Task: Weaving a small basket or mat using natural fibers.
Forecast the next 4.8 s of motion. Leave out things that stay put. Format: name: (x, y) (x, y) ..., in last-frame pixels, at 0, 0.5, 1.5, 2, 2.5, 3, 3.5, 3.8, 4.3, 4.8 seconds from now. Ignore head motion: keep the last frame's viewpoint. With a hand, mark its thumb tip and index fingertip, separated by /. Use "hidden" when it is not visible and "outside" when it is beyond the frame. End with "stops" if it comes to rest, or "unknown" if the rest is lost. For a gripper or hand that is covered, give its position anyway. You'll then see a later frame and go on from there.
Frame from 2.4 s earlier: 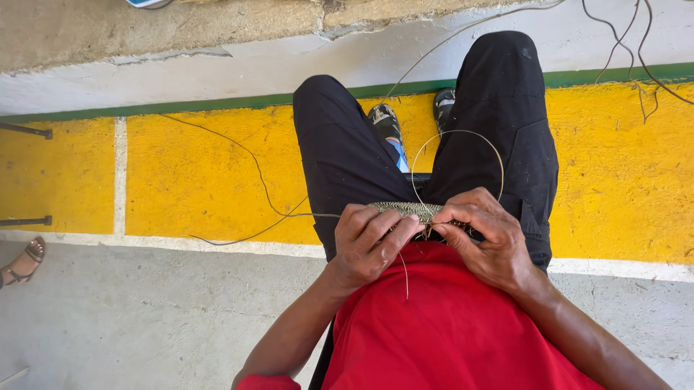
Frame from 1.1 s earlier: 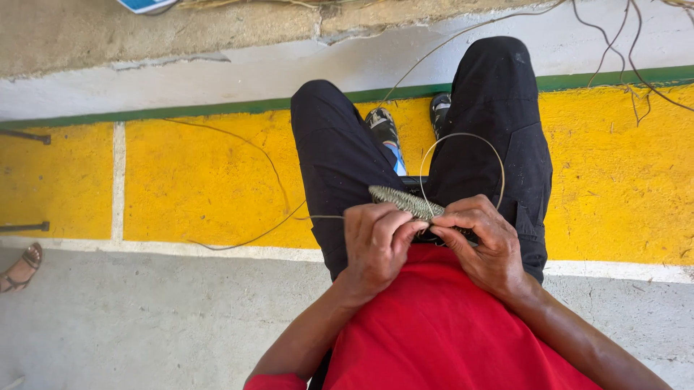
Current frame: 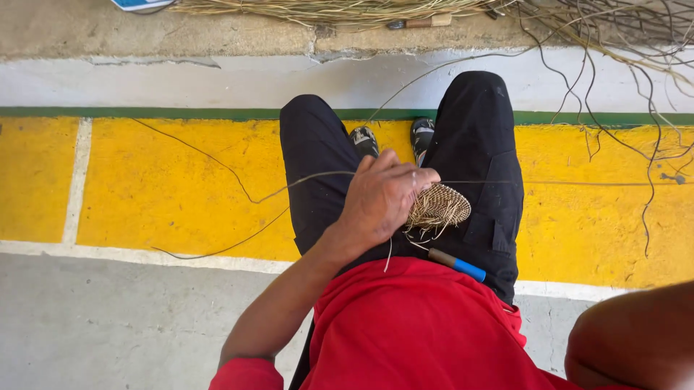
small woven fiber basket: (434, 206) (427, 203) (425, 213) (429, 217) (427, 203) (444, 203) (429, 205) stops
long pale weaving fiber strand: (542, 183) (498, 115) (475, 252) (473, 211) (447, 122) (429, 140) (491, 137) (503, 100) (480, 139) (496, 142)
left hand: (420, 184)/(435, 174) (415, 187)/(437, 172) (414, 194)/(438, 174) (419, 206)/(418, 197) (418, 191)/(418, 179) (428, 190)/(430, 185) (415, 183)/(423, 175) (407, 184)/(422, 172) (409, 185)/(426, 166) (410, 188)/(427, 170)
right hand: (612, 172)/(609, 175) (446, 202)/(454, 195) (445, 205)/(442, 195) (442, 173)/(437, 174) (424, 169)/(411, 166) (419, 39)/(407, 50) (637, 20)/(622, 28) (488, 189)/(502, 168) (436, 204)/(439, 197) (440, 194)/(445, 188)

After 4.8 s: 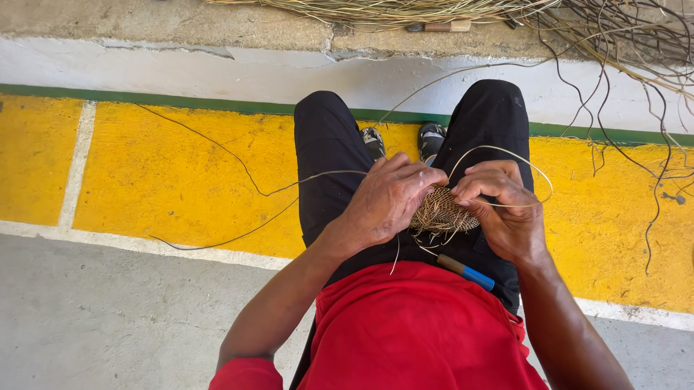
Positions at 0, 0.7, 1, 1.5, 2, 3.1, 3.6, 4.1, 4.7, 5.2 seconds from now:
small woven fiber basket: (439, 210) (429, 211) (428, 213) (437, 216) (439, 218) (442, 214) (433, 205) (426, 219) (424, 221) (415, 217)
long pale weaving fiber strand: (515, 155) (501, 191) (506, 205) (451, 241) (429, 263) (501, 120) (517, 155) (498, 334) (535, 276) (528, 289)
left hand: (424, 195)/(443, 178) (425, 197)/(442, 179) (425, 197)/(442, 180) (416, 202)/(442, 188) (417, 203)/(432, 197) (426, 197)/(427, 186) (424, 193)/(433, 178) (416, 238)/(423, 228) (412, 237)/(415, 229) (420, 234)/(392, 226)
right hand: (455, 203)/(461, 197) (445, 202)/(447, 197) (442, 203)/(444, 195) (438, 187)/(426, 180) (442, 167)/(432, 160) outside (440, 189)/(442, 170) (446, 242)/(443, 229) (440, 246)/(439, 232) (441, 242)/(441, 232)

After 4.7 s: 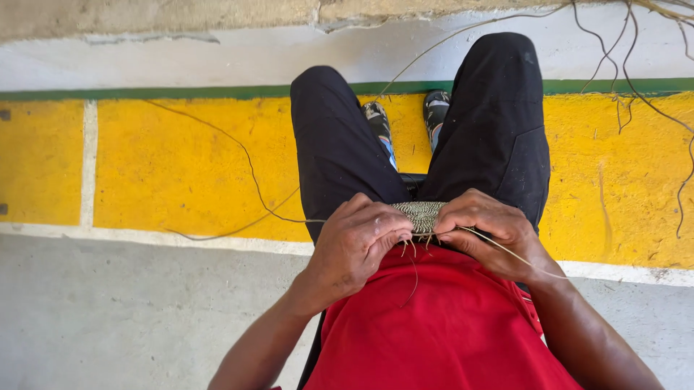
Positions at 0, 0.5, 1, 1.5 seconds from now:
small woven fiber basket: (421, 217) (411, 213) (424, 211) (439, 219)
long pale weaving fiber strand: (542, 271) (536, 284) (522, 278) (535, 270)
left hand: (408, 236)/(410, 227) (416, 232)/(386, 226) (420, 226)/(420, 214) (430, 214)/(438, 202)
right hand: (440, 241)/(437, 227) (441, 236)/(441, 226) (435, 231)/(435, 219) (453, 190)/(451, 183)

